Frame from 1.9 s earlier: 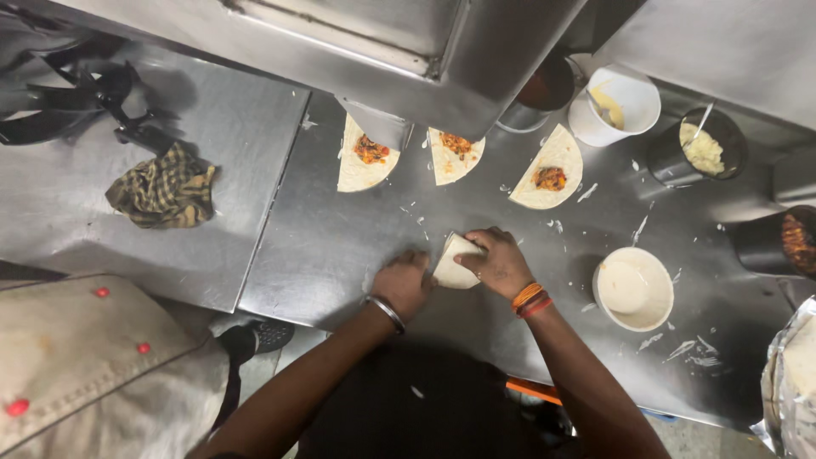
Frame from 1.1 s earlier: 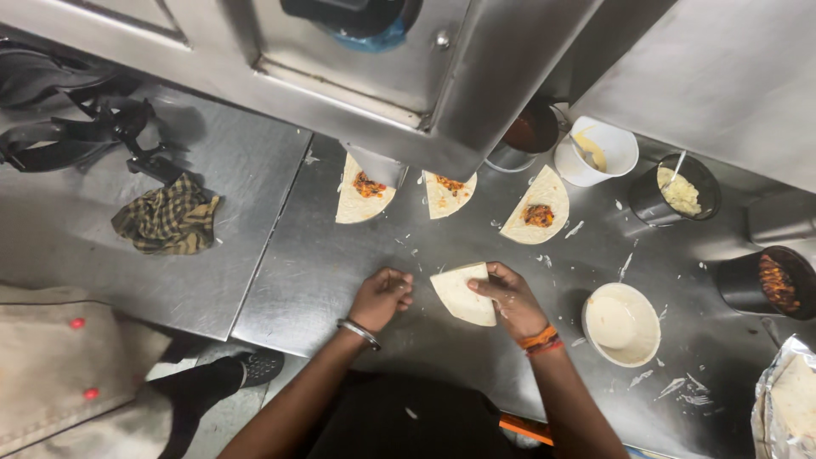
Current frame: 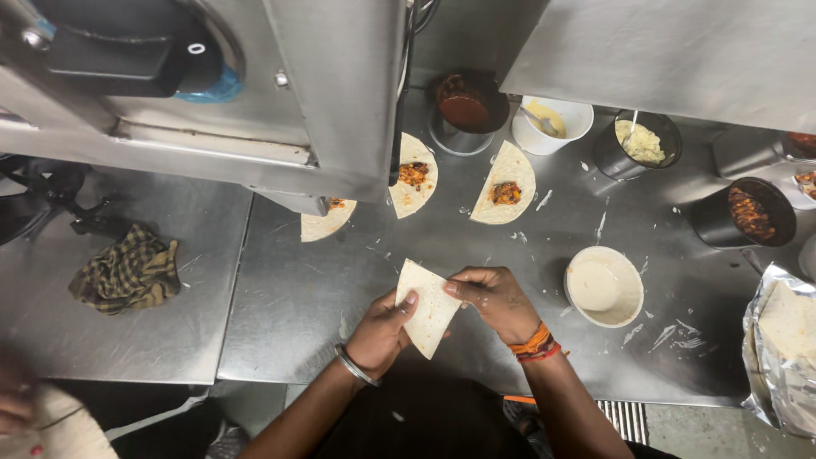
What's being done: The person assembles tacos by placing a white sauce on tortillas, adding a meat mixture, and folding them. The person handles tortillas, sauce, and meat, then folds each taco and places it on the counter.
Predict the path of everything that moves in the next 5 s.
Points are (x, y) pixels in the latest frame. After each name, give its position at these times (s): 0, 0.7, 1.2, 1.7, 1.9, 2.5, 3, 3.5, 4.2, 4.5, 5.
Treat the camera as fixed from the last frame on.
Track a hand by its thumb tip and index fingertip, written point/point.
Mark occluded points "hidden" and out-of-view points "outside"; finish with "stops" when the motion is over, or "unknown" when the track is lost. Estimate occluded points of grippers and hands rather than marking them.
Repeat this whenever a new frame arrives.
half tortilla with filling: (427, 306) (437, 316) (444, 317) (438, 310) (439, 309) (431, 293) (463, 319) (457, 306) (457, 294) (457, 288) (462, 286)
left hand: (412, 293)/(436, 291) (424, 305)/(444, 306) (435, 304)/(451, 306) (428, 299)/(446, 300) (428, 298)/(446, 298) (419, 287)/(439, 282) (442, 287)/(459, 291) (437, 297)/(450, 288) (437, 293)/(444, 280) (437, 293)/(440, 278) (443, 298)/(443, 280)
right hand: (446, 286)/(441, 291) (442, 285)/(435, 280) (428, 267)/(426, 270) (457, 292)/(450, 292) (459, 294)/(456, 296) (464, 279)/(456, 284) (453, 274)/(450, 272) (485, 276)/(481, 285) (481, 278)/(475, 285) (479, 277)/(471, 284) (485, 286)/(478, 290)

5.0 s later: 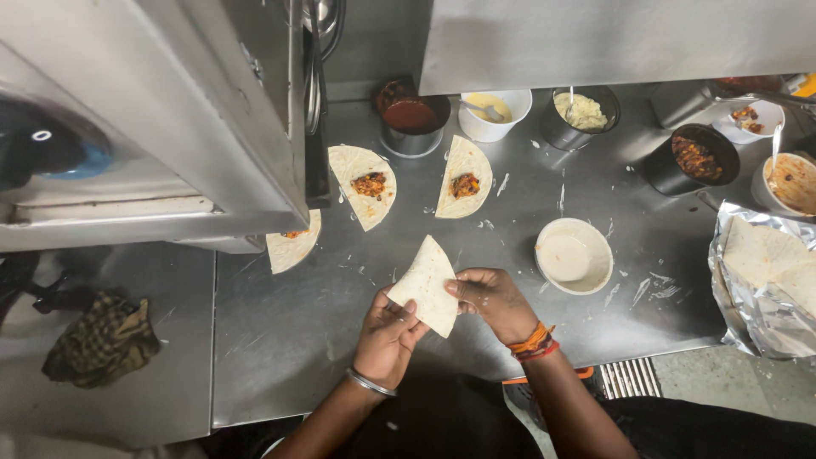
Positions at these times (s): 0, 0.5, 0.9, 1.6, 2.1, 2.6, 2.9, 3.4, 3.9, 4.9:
half tortilla with filling: (428, 287) (441, 312) (439, 318) (439, 324) (428, 320) (425, 315) (419, 290) (410, 272) (405, 258) (410, 289)
left hand: (411, 303)/(410, 284) (429, 311)/(430, 299) (433, 325)/(432, 303) (435, 330)/(434, 306) (426, 319)/(427, 300) (419, 313)/(422, 295) (395, 286)/(411, 278) (387, 267)/(406, 257) (396, 269)/(403, 256) (404, 301)/(416, 276)
right hand: (451, 283)/(446, 288) (451, 302)/(451, 306) (430, 302)/(428, 292) (416, 297)/(413, 288) (415, 295)/(409, 277) (403, 287)/(399, 273) (442, 262)/(441, 265) (449, 259)/(444, 283) (418, 293)/(414, 297) (531, 270)/(561, 245)

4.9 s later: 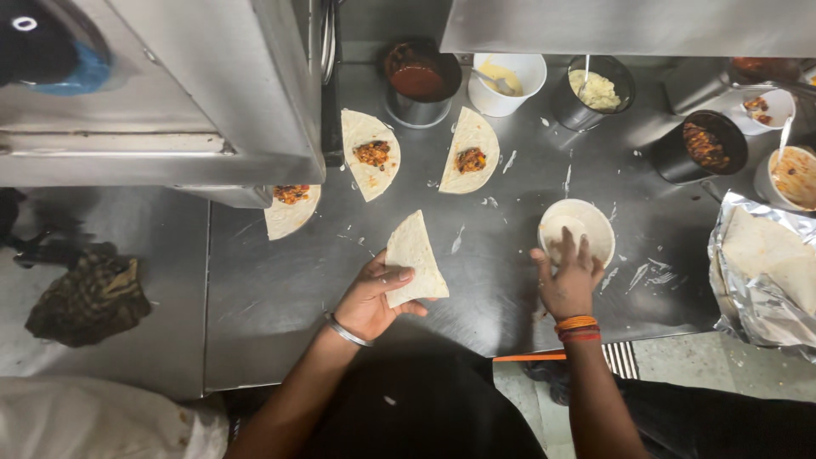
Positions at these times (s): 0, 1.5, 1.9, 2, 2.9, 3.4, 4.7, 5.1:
half tortilla with filling: (414, 261) (414, 264) (413, 262) (414, 260) (416, 254) (415, 257) (442, 286) (440, 295)
left hand: (408, 273)/(420, 249) (408, 272)/(424, 254) (407, 273)/(421, 252) (408, 273)/(415, 249) (415, 270)/(417, 247) (416, 275)/(419, 250) (445, 305)/(439, 290) (444, 309)/(435, 291)
right hand: (534, 250)/(566, 227) (463, 306)/(462, 273) (461, 305)/(468, 267) (443, 292)/(453, 262) (461, 275)/(462, 263) (446, 281)/(450, 270) (470, 267)/(465, 259) (455, 277)/(453, 270)

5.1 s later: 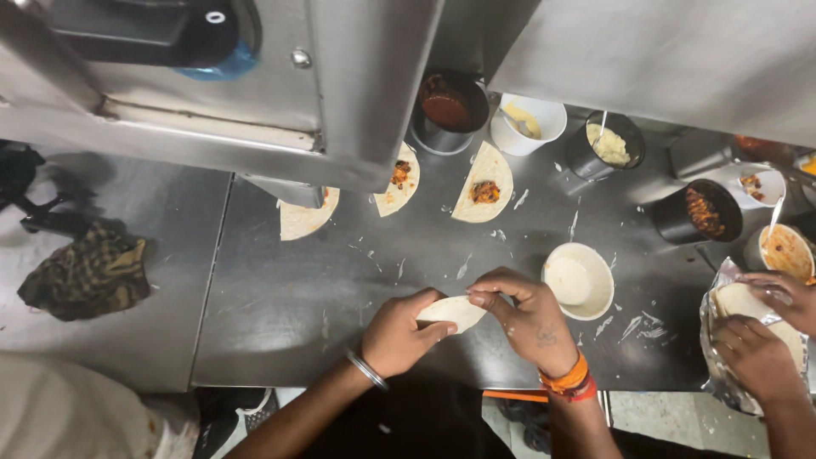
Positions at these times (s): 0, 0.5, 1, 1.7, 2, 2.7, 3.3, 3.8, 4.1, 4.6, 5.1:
half tortilla with filling: (453, 312) (452, 309) (446, 317) (455, 284) (458, 276) (478, 284) (487, 291) (575, 302) (731, 360) (772, 366) (755, 352)
left hand: (456, 327)/(447, 308) (448, 325)/(433, 311) (447, 328)/(437, 318) (426, 284)/(450, 279) (436, 296)/(456, 278) (455, 327)/(473, 295) (454, 315)/(461, 319) (448, 303)/(451, 307) (400, 299)/(398, 306) (393, 309)/(390, 313) (396, 312)/(392, 316)
right hand: (471, 296)/(469, 290) (486, 295)/(484, 285) (456, 301)/(455, 294) (502, 271)/(485, 272) (485, 291)/(480, 289) (499, 282)/(488, 285) (516, 289)/(509, 290) (604, 321)/(598, 306) (768, 381)/(759, 373) outside/(804, 380) (790, 362)/(784, 365)

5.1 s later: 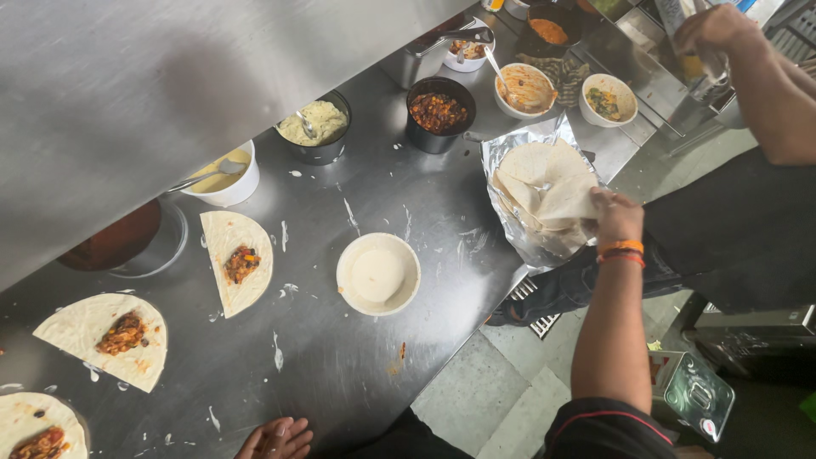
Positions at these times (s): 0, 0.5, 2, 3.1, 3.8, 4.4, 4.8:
half tortilla with filling: (570, 199) (562, 173) hidden hidden hidden hidden hidden
half tortilla with filling: (238, 261) (238, 261) (249, 251) (220, 291) (230, 285) (234, 277) (232, 275)
left hand: (281, 423)/(289, 422) (281, 427)/(289, 422) outside (235, 447)/(245, 439) (254, 352)/(248, 352) (282, 320)/(257, 294) (282, 319)/(253, 292)
right hand: (593, 189)/(594, 192) (573, 174)/(579, 172) (257, 214)/(267, 198) (267, 270)/(255, 269) (279, 278)/(262, 279) (287, 282)/(261, 278) (293, 282)/(267, 279)

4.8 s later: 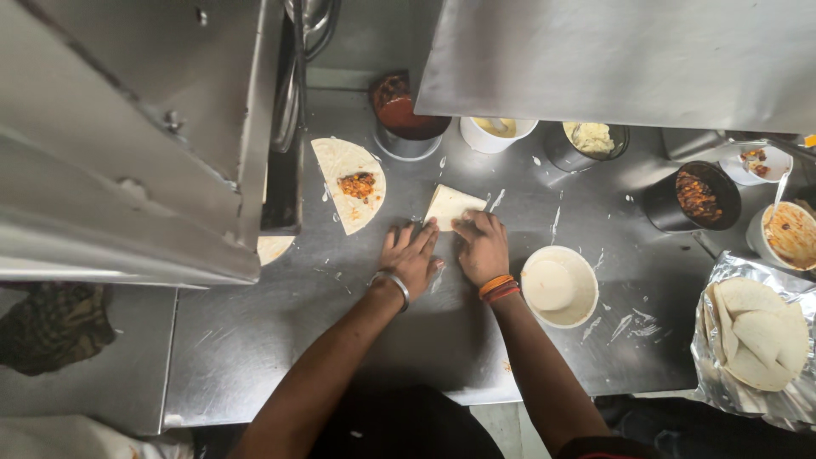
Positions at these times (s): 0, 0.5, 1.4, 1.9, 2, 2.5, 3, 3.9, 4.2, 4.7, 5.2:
half tortilla with filling: (453, 208) (451, 211) (415, 290) (406, 325) (406, 326) (406, 337) (403, 349) (410, 336) (411, 331) (412, 317) (409, 310)
left hand: (443, 264)/(436, 227) (446, 264)/(436, 229) (399, 273)/(414, 274) (389, 303)/(405, 301) (388, 304)/(405, 303) (390, 313)/(405, 313) (391, 323)/(403, 327) (391, 327)/(401, 332) (395, 334)/(403, 337) (386, 334)/(398, 339) (386, 337)/(394, 337)
right hand: (470, 242)/(455, 225) (449, 207)/(453, 181) (426, 287)/(426, 279) (433, 310)/(426, 310) (434, 312)/(426, 311) (418, 314)/(413, 311) (396, 314)/(395, 314) (410, 309)/(408, 308) (417, 306)/(411, 304) (421, 293)/(417, 292) (420, 286)/(419, 286)

